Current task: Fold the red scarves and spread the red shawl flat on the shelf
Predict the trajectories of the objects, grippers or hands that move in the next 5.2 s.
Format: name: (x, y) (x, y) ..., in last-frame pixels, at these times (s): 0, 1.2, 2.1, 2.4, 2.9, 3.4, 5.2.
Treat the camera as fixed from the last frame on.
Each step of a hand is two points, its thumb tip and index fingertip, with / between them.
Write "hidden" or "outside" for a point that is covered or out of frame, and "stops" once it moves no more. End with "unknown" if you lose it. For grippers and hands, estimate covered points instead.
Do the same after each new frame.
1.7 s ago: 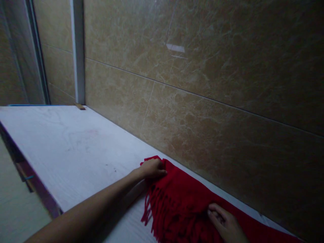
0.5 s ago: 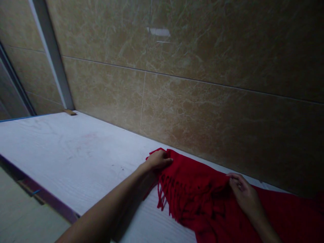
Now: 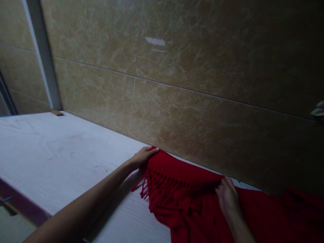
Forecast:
red fringed shawl: (202, 206) (197, 205) (195, 205) (196, 205) (199, 205) (200, 207) (196, 205)
right hand: (217, 177)/(219, 174) (205, 174)/(204, 171) (207, 179)/(212, 172) (205, 179)/(209, 172) (205, 179)/(207, 174) (209, 179)/(210, 176) (218, 193)/(221, 191)

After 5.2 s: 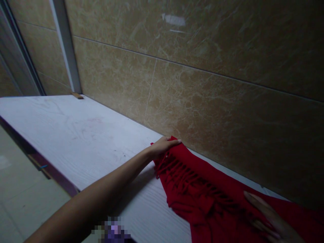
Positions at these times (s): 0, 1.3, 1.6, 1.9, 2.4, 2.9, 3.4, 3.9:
left hand: (184, 142)/(179, 149) (180, 142)/(175, 149) (176, 146)/(164, 150) (180, 147)/(162, 151) (182, 136)/(175, 145) (175, 150)/(174, 139) (168, 153)/(173, 149) (176, 137)/(177, 136)
right hand: (245, 197)/(247, 195) (236, 180)/(242, 199) (241, 180)/(238, 183) (251, 180)/(249, 187) (252, 177)/(244, 178) (234, 186)/(226, 175) (227, 186)/(222, 178) (245, 179)/(242, 176)

